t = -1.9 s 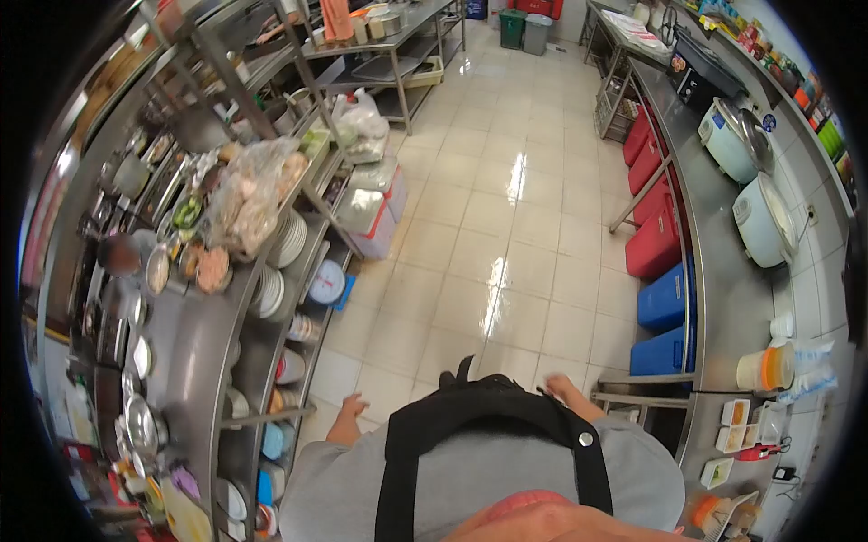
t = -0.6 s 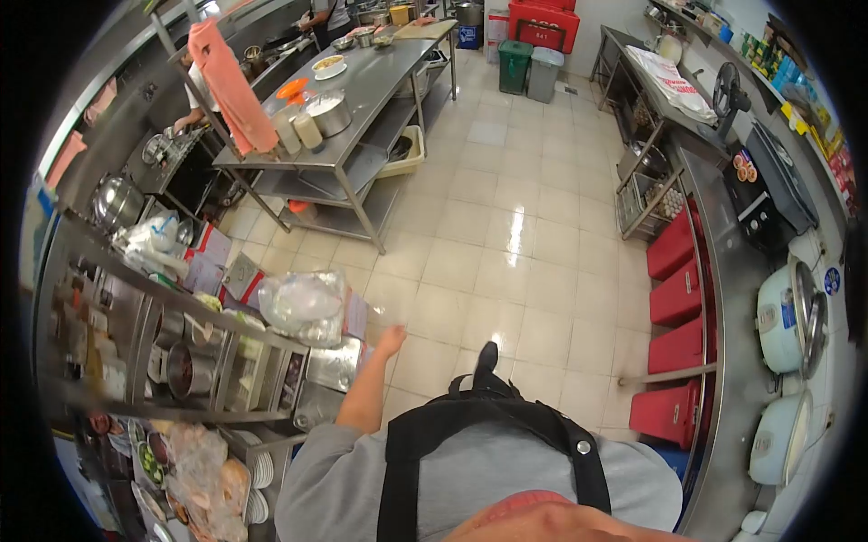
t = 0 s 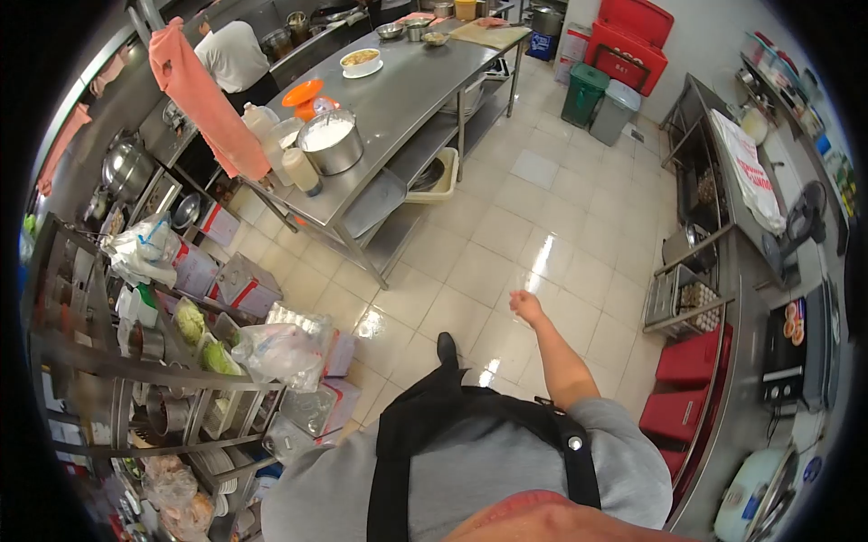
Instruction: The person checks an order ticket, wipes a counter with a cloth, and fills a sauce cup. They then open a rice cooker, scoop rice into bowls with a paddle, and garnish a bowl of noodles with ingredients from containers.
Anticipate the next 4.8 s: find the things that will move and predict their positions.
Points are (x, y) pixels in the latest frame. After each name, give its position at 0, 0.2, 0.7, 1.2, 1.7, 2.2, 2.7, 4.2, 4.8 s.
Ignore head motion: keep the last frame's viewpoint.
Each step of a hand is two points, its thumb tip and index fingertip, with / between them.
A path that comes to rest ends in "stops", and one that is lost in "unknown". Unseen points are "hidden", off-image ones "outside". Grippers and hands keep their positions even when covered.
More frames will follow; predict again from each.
white bowl of noodle soup on a plate: (359, 61) (359, 61) (359, 61) (359, 61) (359, 58) (363, 60) (402, 69) (437, 156) (527, 419)
left hand: (358, 435)/(353, 439) (365, 394)/(361, 400) (466, 134)/(469, 138) (384, 77)/(381, 78) (361, 73)/(358, 78) (368, 76)/(363, 80) (409, 86)/(403, 91) (464, 183)/(450, 203) (580, 431)/(560, 442)
right hand: (511, 295)/(508, 295) (516, 294)/(515, 297) (560, 289)/(559, 291) (483, 78)/(480, 76) (500, 78)/(497, 79) (442, 47)/(438, 48) (417, 51)/(411, 58) (411, 141)/(400, 156) (466, 406)/(458, 428)

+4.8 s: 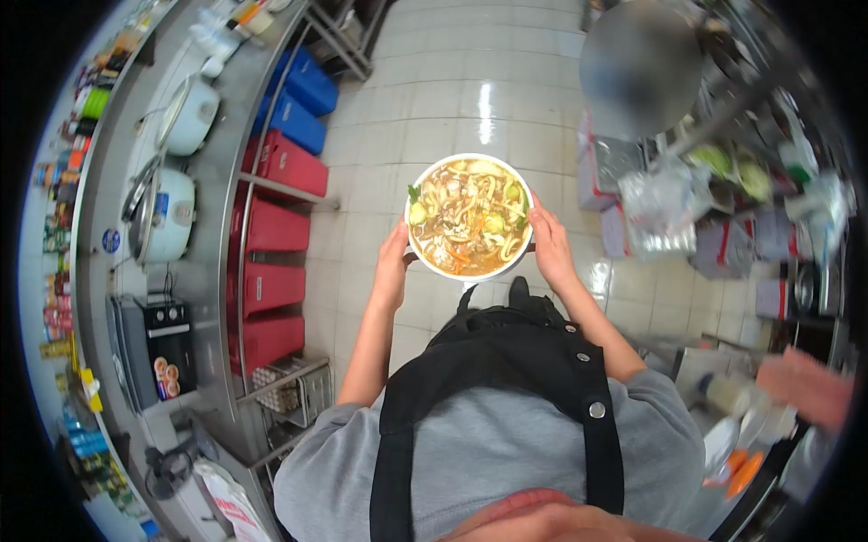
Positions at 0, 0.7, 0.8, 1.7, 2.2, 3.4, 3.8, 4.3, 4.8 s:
white bowl of noodle soup on a plate: (469, 217) (401, 13) outside outside outside outside stops
left hand: (402, 223)/(413, 210) (363, 30)/(370, 34) (368, 13)/(375, 18) outside outside outside outside stops
right hand: (534, 209)/(528, 187) (445, 10)/(441, 12) outside outside outside outside outside outside outside

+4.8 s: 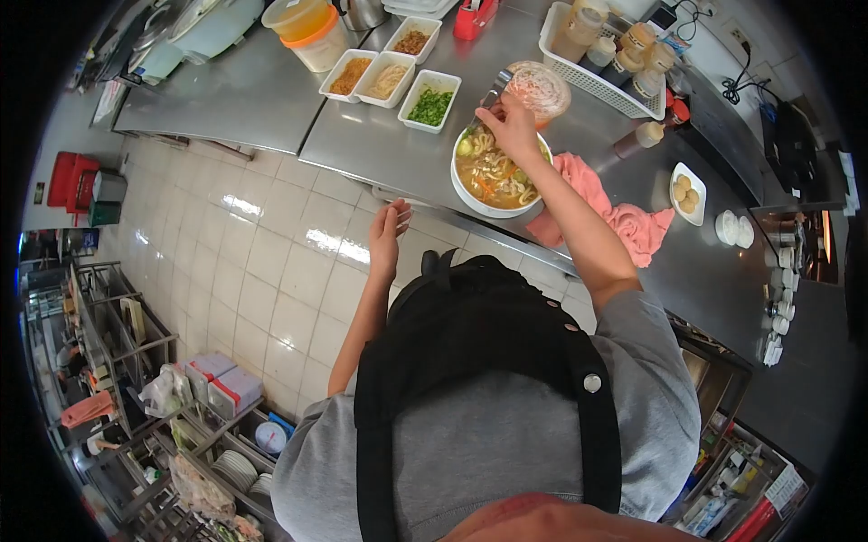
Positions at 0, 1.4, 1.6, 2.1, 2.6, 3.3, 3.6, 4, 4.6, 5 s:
small metal tongs: (490, 99) (502, 99) (486, 107) (528, 107) (504, 107) (509, 133) (498, 134) (517, 129) (492, 137) (507, 145)
right hand: (477, 112)/(493, 110) (487, 113)/(503, 110) (471, 121)/(486, 119) (504, 121)/(517, 116) (483, 119)/(495, 116) (486, 138)/(496, 130) (479, 138)/(489, 136) (495, 135)/(504, 134) (479, 140)/(484, 132) (493, 148)/(498, 139)

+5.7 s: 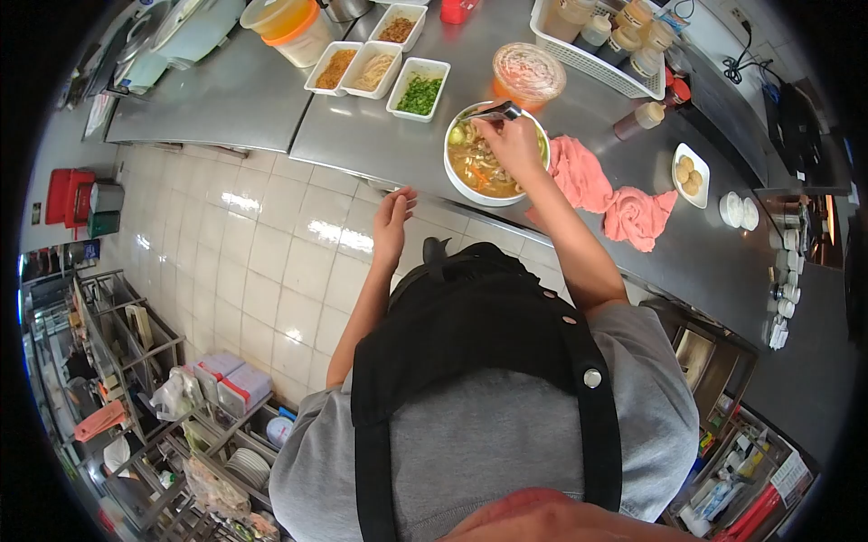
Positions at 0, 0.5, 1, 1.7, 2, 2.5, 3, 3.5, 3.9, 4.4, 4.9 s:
white bowl of noodle soup on a plate: (495, 152) (495, 152) (495, 152) (495, 152) (495, 152) (495, 152) (495, 152) (495, 152) (496, 152) (496, 144) (479, 136)
small metal tongs: (491, 112) (556, 117) (505, 103) (524, 98) (555, 110) (519, 102) (541, 97) (524, 63) (519, 64) (532, 59) (532, 59)
left hand: (401, 197)/(409, 189) (405, 192)/(413, 185) (408, 193)/(415, 185) (399, 200)/(406, 193) (405, 199)/(412, 191) (410, 196)/(417, 188) (416, 198)/(423, 190) (434, 192)/(436, 186) (452, 169)/(447, 164) (449, 154)/(446, 147) (431, 142)/(430, 138)
right hand: (476, 121)/(482, 118) (536, 125)/(543, 120) (489, 112)/(499, 107) (502, 105)/(520, 107) (535, 111)/(553, 120) (502, 110)/(521, 116) (523, 102)/(542, 107) (537, 67)/(531, 52) (528, 56)/(524, 40) (417, 102)/(414, 98) (449, 85)/(446, 78)

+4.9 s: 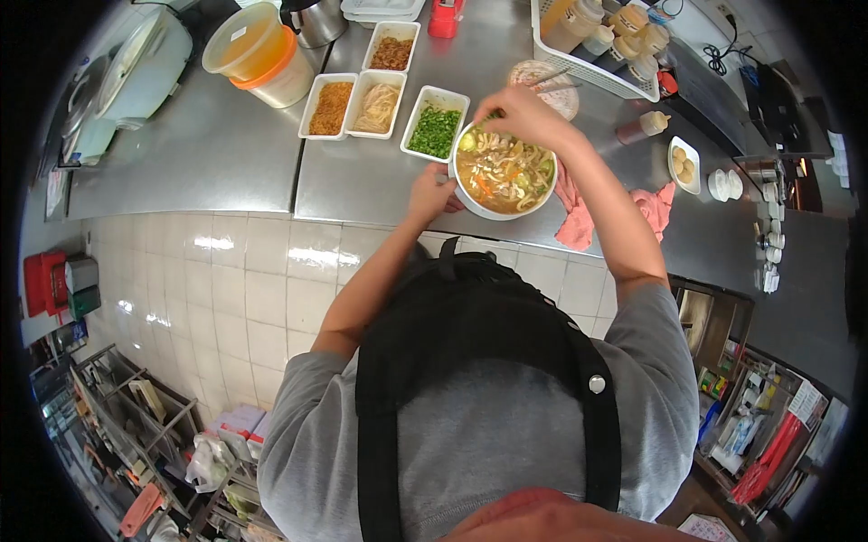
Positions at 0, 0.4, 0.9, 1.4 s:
right hand: (486, 128)/(479, 118) (522, 126)/(509, 116) (383, 55)/(383, 48) (383, 48)/(385, 40)

